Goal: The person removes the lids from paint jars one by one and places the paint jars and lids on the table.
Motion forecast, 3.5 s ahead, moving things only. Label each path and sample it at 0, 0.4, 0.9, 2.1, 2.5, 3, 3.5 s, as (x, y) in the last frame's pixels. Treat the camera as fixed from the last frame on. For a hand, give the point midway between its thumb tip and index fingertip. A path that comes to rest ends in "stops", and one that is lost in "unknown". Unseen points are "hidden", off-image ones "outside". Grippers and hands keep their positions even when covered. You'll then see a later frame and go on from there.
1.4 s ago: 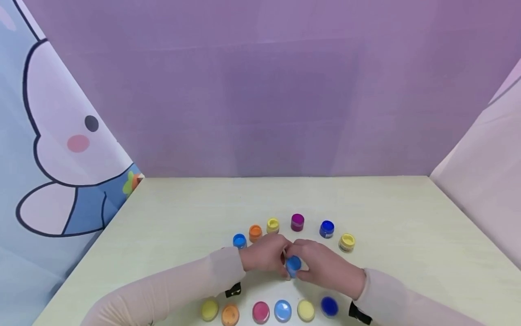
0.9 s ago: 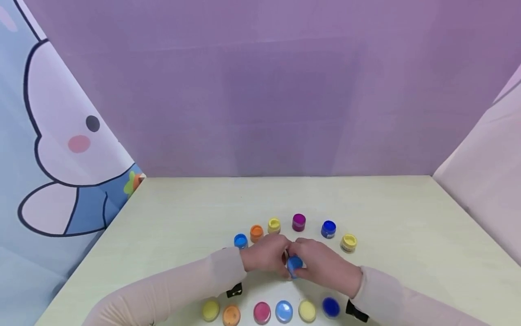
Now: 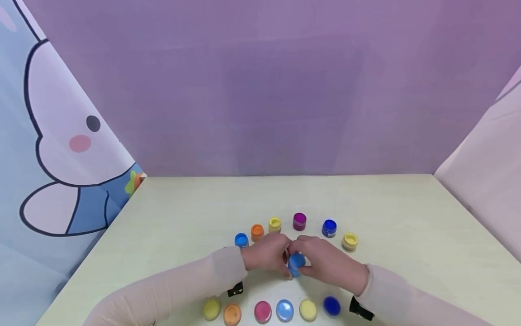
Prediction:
light blue paint jar: (295, 271) (295, 267) (295, 267) (294, 267) (294, 267) (312, 228) (310, 224)
light blue jar lid: (298, 261) (311, 260) (347, 286) (359, 303) stops
left hand: (294, 268) (296, 269) (295, 270) (286, 271) (280, 272) stops
right hand: (291, 266) (304, 266) (341, 291) (300, 267) (290, 269) (310, 232) (307, 226)

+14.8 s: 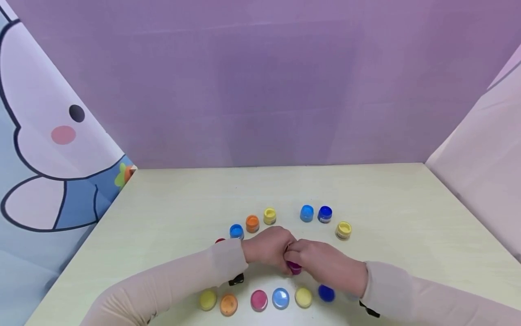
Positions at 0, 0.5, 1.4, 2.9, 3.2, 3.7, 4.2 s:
purple paint jar: (295, 271) (294, 268) (295, 265) (295, 265) (295, 265) (295, 259) (287, 216)
purple jar lid: (295, 265) (296, 259) (324, 251) (372, 285) stops
left hand: (293, 269) (295, 267) (293, 269) (292, 270) (284, 266) (276, 264) (273, 267)
right hand: (291, 265) (290, 266) (319, 257) (320, 269) (293, 265) (291, 261) (285, 220)

